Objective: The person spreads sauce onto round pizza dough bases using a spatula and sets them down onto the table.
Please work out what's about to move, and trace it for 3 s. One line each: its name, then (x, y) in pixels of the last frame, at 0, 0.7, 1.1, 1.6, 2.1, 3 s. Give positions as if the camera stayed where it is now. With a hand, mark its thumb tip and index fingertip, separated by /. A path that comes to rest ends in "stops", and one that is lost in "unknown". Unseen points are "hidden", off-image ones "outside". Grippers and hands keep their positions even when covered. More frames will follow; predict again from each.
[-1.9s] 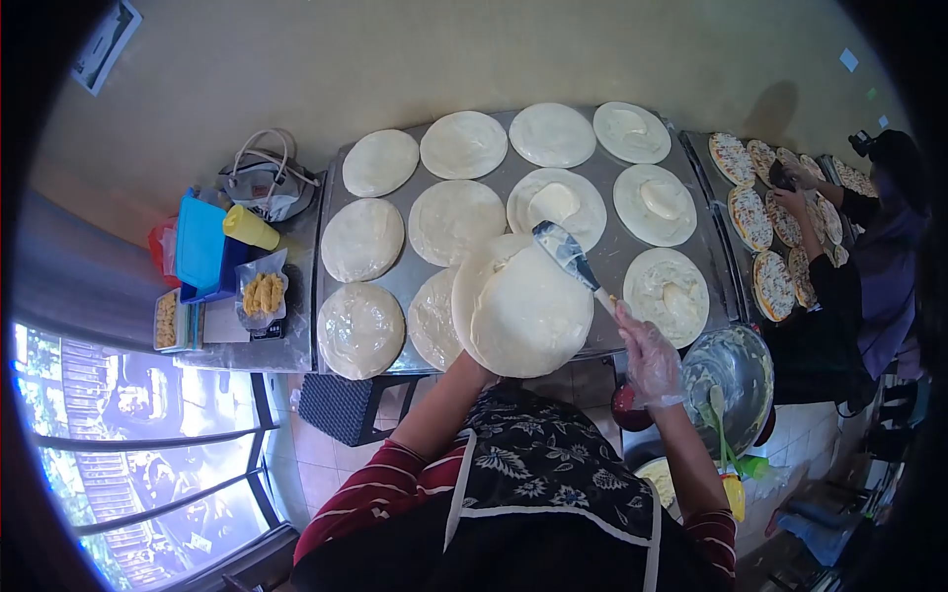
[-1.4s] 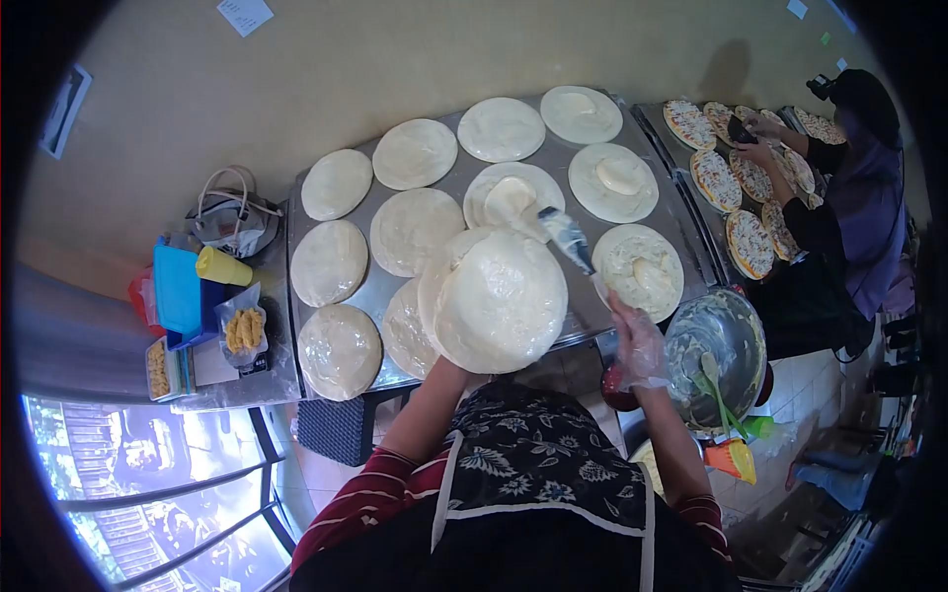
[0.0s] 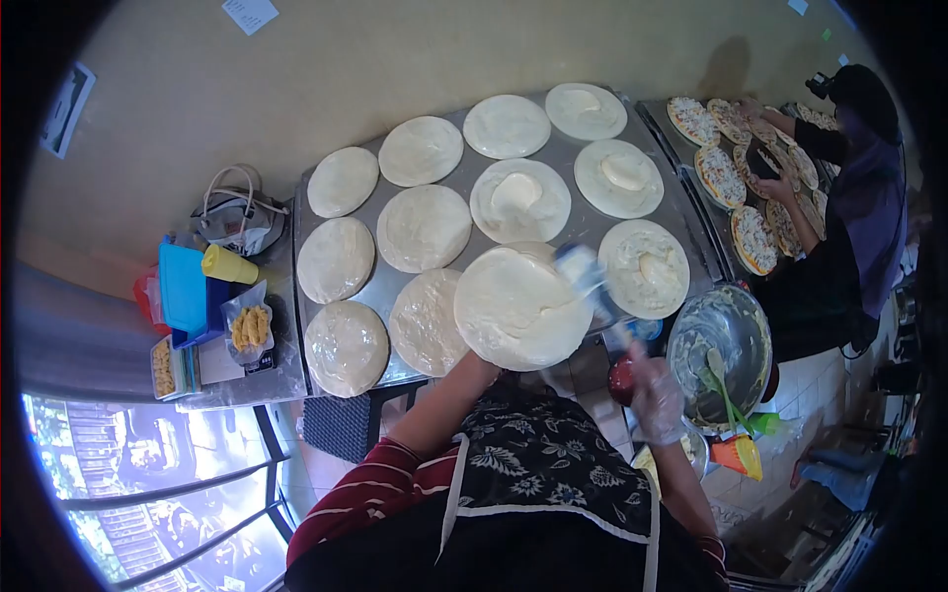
dark spatula with wooden handle: (601, 305) (630, 286) (585, 311) (630, 272) (622, 240) (620, 105)
round pizza base with white sauce: (523, 306) (538, 301) (543, 306) (545, 306) hidden hidden
right hand: (646, 373)/(640, 343) (649, 368)/(640, 344) (636, 384)/(631, 348) (652, 348)/(654, 320) (644, 306)/(652, 280) (654, 131)/(650, 119)

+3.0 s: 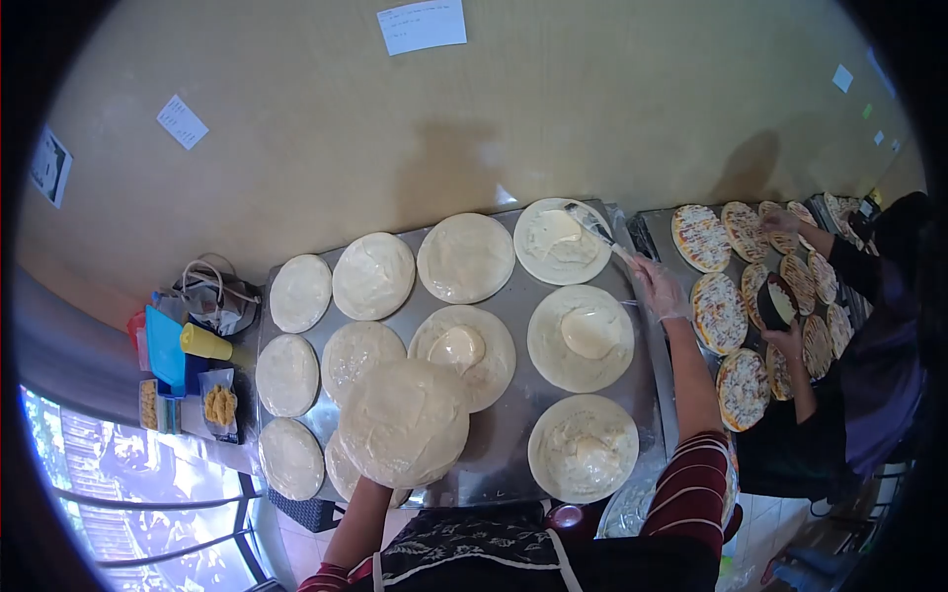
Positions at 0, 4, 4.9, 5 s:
dark spatula with wooden handle: (604, 237) (437, 469) (394, 525) (414, 506)
right hand: (641, 273)/(638, 257) (488, 529)/(486, 513) (459, 566)/(448, 555) (467, 552)/(458, 540)

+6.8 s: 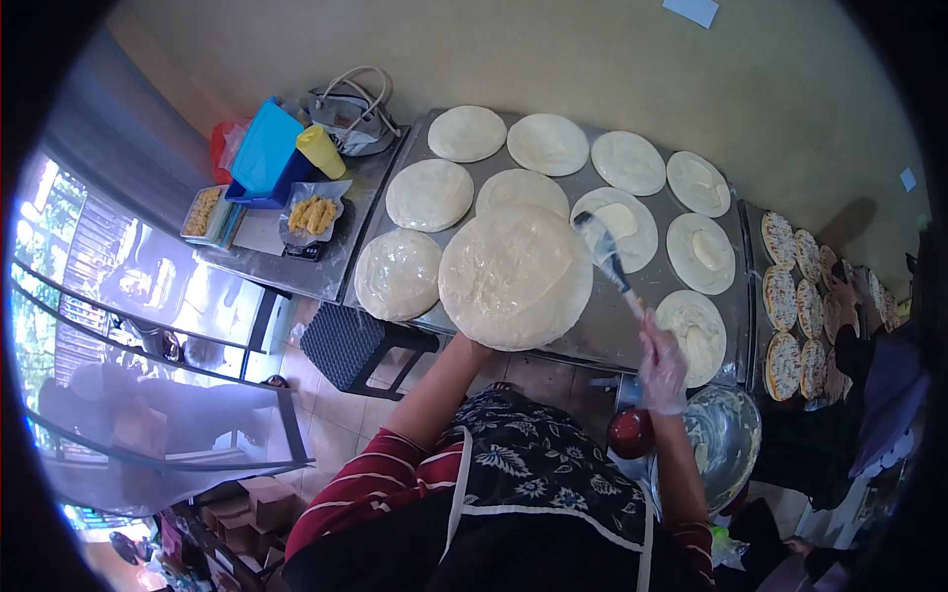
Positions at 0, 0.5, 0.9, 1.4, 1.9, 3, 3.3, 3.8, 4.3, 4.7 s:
dark spatula with wooden handle: (615, 271) (619, 268) (615, 328) (598, 316) (542, 333) (668, 308) (694, 326) (700, 335) (655, 415) (694, 408)
round pizza base with white sauce: hidden hidden hidden hidden hidden (573, 335) (601, 326) stops
right hand: (647, 340)/(648, 318) (646, 341)/(648, 315) (665, 382)/(657, 364) (636, 377)/(632, 358) (606, 388)/(596, 366) (676, 371)/(681, 357) (687, 396)/(696, 381) (690, 397)/(696, 385) (661, 463)/(666, 447) (669, 467)/(683, 456)

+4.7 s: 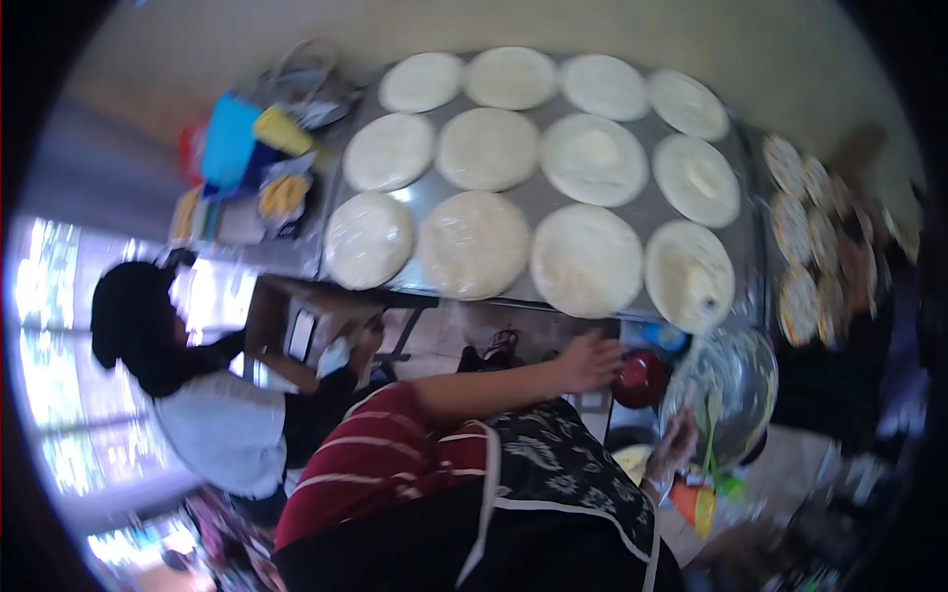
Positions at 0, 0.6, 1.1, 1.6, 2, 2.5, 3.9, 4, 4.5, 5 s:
dark spatula with wooden handle: (701, 355) (754, 357) (736, 345) (629, 278) (652, 247) (653, 234) (553, 303) (570, 287) (562, 279) (561, 288)
round pizza base with white sauce: (689, 275) (695, 267) (687, 276) (614, 233) (564, 219) hidden hidden hidden hidden hidden
left hand: (599, 328)/(619, 343) (661, 265)/(694, 279) (679, 260)/(703, 262) (606, 214)/(638, 210) (553, 213)/(584, 203) unknown
right hand: (675, 423)/(690, 410) (713, 421)/(727, 407) (716, 413)/(729, 397) (657, 367)/(661, 339) (676, 341)/(680, 310) (677, 337)/(675, 295) (606, 388)/(600, 364) (628, 365)/(618, 335) (635, 350)/(618, 318) (639, 365)/(626, 332)

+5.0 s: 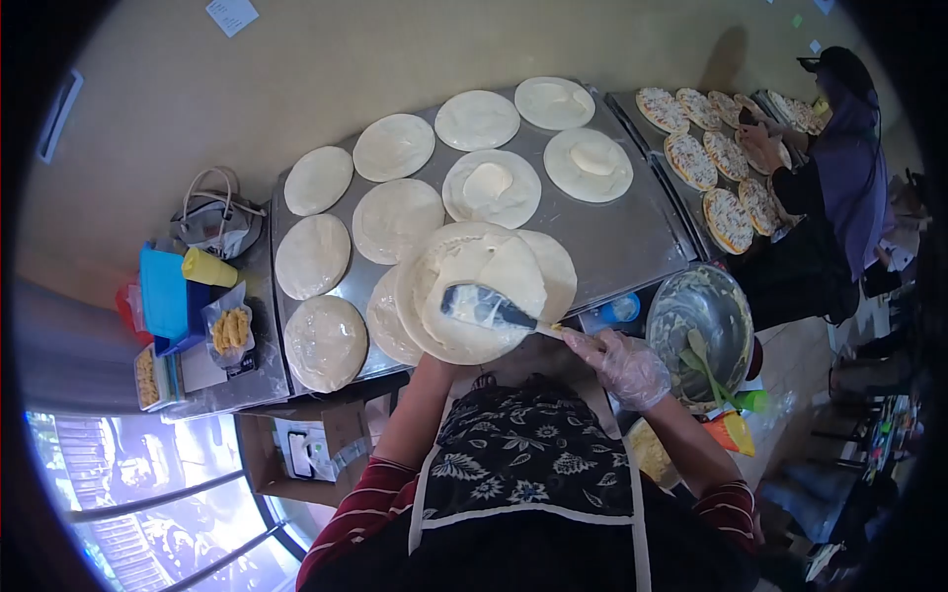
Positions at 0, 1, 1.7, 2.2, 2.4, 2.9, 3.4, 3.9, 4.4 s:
dark spatula with wooden handle: (508, 314) (542, 267) (548, 293) (531, 232) (477, 307) (500, 227) (490, 330) (502, 295) (505, 309)
right hand: (605, 344)/(580, 323) (607, 325)/(589, 299) (625, 344)/(607, 316) (597, 295)/(578, 271) (578, 336)/(536, 322) (571, 279)/(550, 254) (586, 342)/(559, 325) (588, 321)/(565, 302) (584, 332)/(561, 317)

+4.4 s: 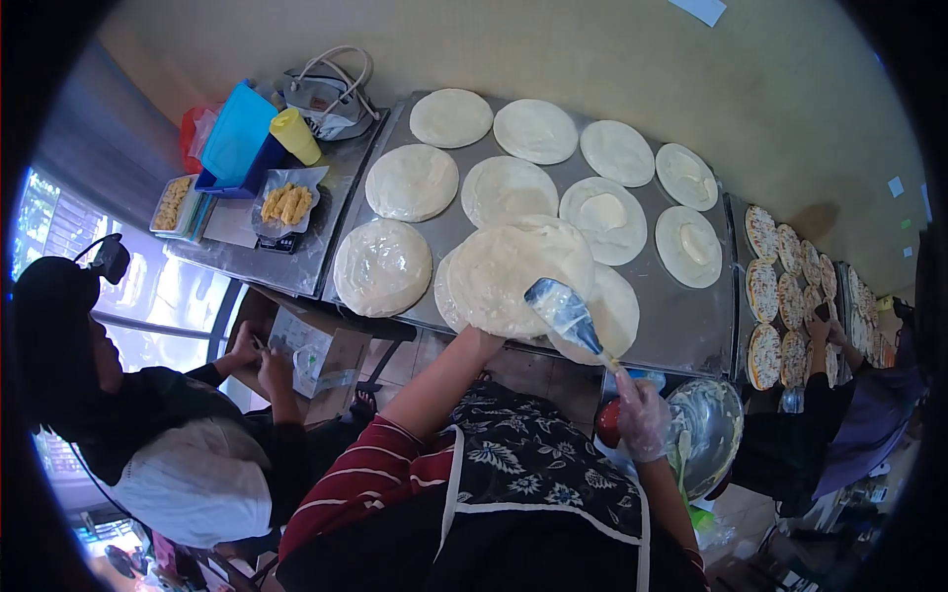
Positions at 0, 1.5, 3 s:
dark spatula with wooden handle: (582, 333) (586, 283) (597, 249)
round pizza base with white sauce: (520, 277) (526, 302) (527, 312)
right hand: (634, 387)/(627, 366) (635, 353)/(621, 325) (673, 336)/(639, 292)

